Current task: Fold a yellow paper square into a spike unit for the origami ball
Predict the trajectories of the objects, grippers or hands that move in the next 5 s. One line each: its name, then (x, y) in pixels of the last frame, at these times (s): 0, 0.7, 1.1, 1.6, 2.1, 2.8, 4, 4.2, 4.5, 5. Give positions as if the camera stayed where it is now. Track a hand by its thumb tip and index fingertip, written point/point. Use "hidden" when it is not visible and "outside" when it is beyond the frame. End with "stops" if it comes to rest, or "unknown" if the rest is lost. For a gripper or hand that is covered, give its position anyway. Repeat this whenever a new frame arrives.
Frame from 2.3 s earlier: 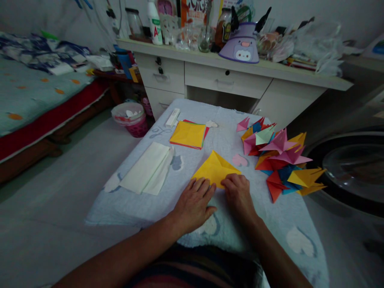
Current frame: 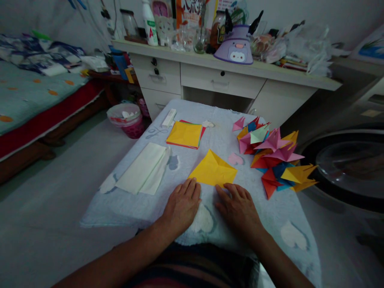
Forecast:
creased yellow paper square: (212, 170) (213, 171) (213, 169) (216, 171) (213, 172) (212, 172) (211, 175) (211, 172) (210, 171) (204, 177)
left hand: (198, 198)/(200, 186) (201, 195)/(202, 189) (214, 186)/(220, 173) (197, 193)/(207, 192) (188, 188)/(194, 188) (196, 188)/(197, 190) (197, 197)/(203, 191) (195, 192)/(202, 190) (198, 194)/(205, 189) (192, 197)/(199, 195)
right hand: (219, 202)/(217, 187) (234, 191)/(232, 193) (224, 188)/(226, 180) (235, 187)/(229, 172) (232, 186)/(225, 184) (227, 186)/(224, 185) (238, 191)/(226, 182) (240, 194)/(229, 176) (230, 192)/(228, 179) (228, 189)/(224, 190)

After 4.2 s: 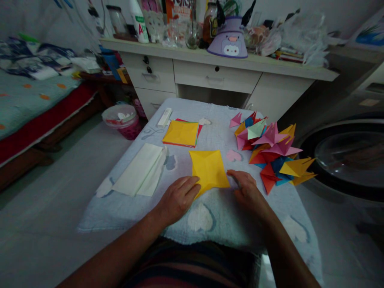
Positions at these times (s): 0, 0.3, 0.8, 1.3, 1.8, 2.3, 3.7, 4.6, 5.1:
creased yellow paper square: (209, 170) (207, 169) (202, 176) (202, 174) stops
left hand: (193, 191)/(200, 188) (196, 193)/(203, 188) (190, 196)/(197, 194) (197, 194)/(198, 194) (197, 184)/(192, 189) (194, 184)/(192, 186) (207, 205)/(213, 188) (215, 217)/(218, 190) (215, 217)/(217, 190)
right hand: (239, 191)/(228, 173) (229, 189)/(226, 176) (227, 186)/(223, 187) (225, 187)/(222, 187) (225, 185)/(223, 187) (223, 185)/(223, 186) (224, 184)/(225, 186) (235, 187)/(229, 182) (227, 185)/(227, 185)

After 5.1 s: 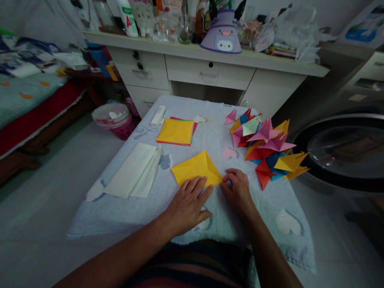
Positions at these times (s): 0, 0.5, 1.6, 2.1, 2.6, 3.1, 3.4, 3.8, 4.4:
left hand: (211, 215)/(213, 188) (213, 216)/(215, 188) (217, 215)/(218, 187) (217, 215)/(218, 188) (217, 215)/(215, 187) (193, 212)/(199, 189) (186, 212)/(191, 191) (178, 211)/(182, 193) (176, 193)/(181, 183)
right hand: (223, 183)/(223, 182) (224, 181)/(223, 182) (227, 181)/(226, 169) (232, 183)/(229, 169) (223, 193)/(211, 184) (202, 206)/(203, 185) (213, 201)/(213, 185) (223, 199)/(222, 185) (234, 188)/(231, 187)

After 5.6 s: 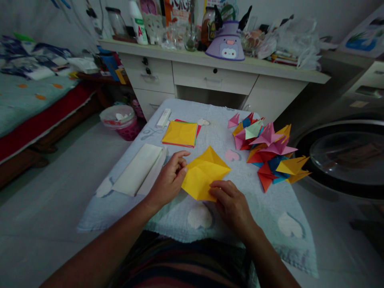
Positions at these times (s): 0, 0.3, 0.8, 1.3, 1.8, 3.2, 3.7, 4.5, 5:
left hand: (186, 169)/(190, 155) (186, 172)/(185, 158) (182, 190)/(197, 171) (199, 187)/(202, 189) (204, 187)/(202, 189) (201, 176)/(197, 177) stops
right hand: (218, 196)/(208, 192) (224, 192)/(218, 188) (227, 190)/(222, 191) (228, 189)/(225, 186) (232, 187)/(228, 185) (229, 186)/(228, 188) (230, 188)/(229, 188) (233, 191)/(232, 188) (231, 187)/(230, 188)

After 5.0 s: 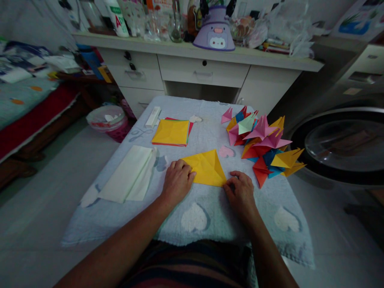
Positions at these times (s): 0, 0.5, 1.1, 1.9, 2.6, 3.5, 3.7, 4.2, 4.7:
left hand: (194, 173)/(190, 175) (193, 173)/(189, 176) (193, 174)/(189, 171) (193, 184)/(197, 182) (191, 195)/(196, 185) (186, 194)/(190, 185) (186, 194)/(190, 184) (186, 193)/(190, 185) (185, 168)/(188, 159)
right hand: (227, 184)/(226, 186) (227, 185)/(226, 186) (228, 184)/(224, 180) (199, 202)/(195, 185) (207, 204)/(205, 185) (224, 210)/(225, 188) (227, 209)/(228, 189) (236, 204)/(233, 195) (231, 209)/(226, 207)

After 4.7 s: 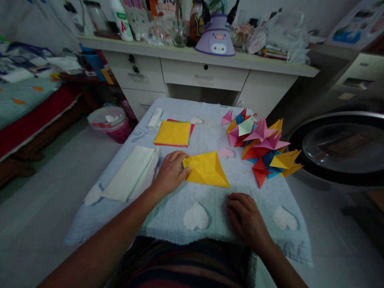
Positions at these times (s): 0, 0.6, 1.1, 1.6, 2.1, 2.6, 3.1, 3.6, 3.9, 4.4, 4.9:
creased yellow paper square: (205, 169) (205, 168) (206, 163) (207, 160) (210, 163) (207, 169) (204, 174) (204, 171) (204, 170) (202, 172) (204, 173)
left hand: (187, 168)/(190, 159) (186, 165)/(190, 156) (191, 168)/(192, 160) (190, 170)/(192, 160) (186, 170)/(190, 155) (192, 181)/(199, 179) (200, 196)/(201, 191) (200, 191)/(199, 194) (198, 186)/(199, 184) (201, 192)/(198, 193) (195, 186)/(189, 191)
right hand: (231, 209)/(226, 207) (230, 201)/(226, 199) (215, 187)/(211, 168) (216, 187)/(208, 183) (227, 190)/(224, 187) (230, 193)/(228, 191) (229, 188)/(223, 185) (226, 188)/(223, 188) (224, 187)/(222, 187) (225, 186)/(222, 185) (223, 184)/(221, 184)

